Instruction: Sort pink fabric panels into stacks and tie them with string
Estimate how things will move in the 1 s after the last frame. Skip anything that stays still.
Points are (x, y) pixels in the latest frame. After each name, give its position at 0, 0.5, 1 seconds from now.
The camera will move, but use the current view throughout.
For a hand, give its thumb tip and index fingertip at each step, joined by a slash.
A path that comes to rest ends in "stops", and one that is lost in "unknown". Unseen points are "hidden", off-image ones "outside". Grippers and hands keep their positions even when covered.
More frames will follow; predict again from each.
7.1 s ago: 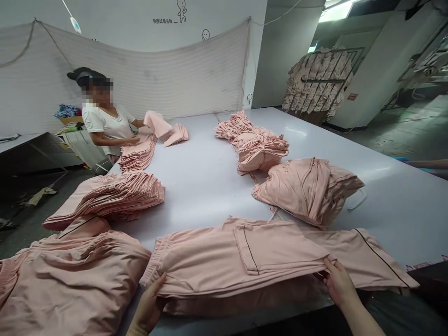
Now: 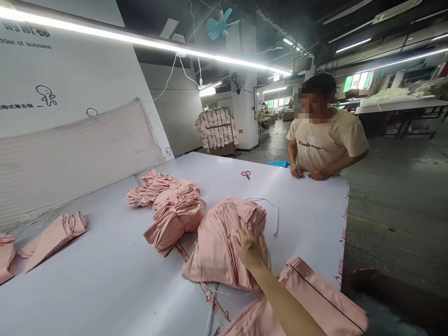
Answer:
pink pants with dark piping: (223, 247) (221, 250) (216, 259)
right hand: (237, 236)/(234, 233) (228, 220)/(230, 212) (199, 268)/(196, 267)

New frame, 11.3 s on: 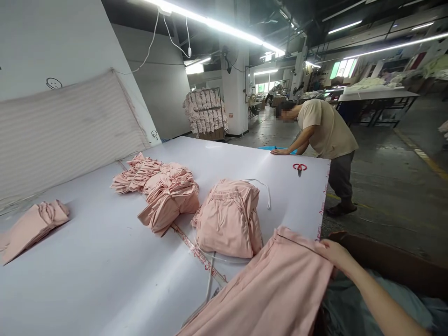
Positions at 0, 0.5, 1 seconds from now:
pink pants with dark piping: (270, 294) (277, 263) (277, 263)
pink pants with dark piping: (225, 220) (223, 225) (215, 243)
right hand: (314, 248)/(317, 253) (233, 206)/(237, 200) (190, 285)/(182, 275)

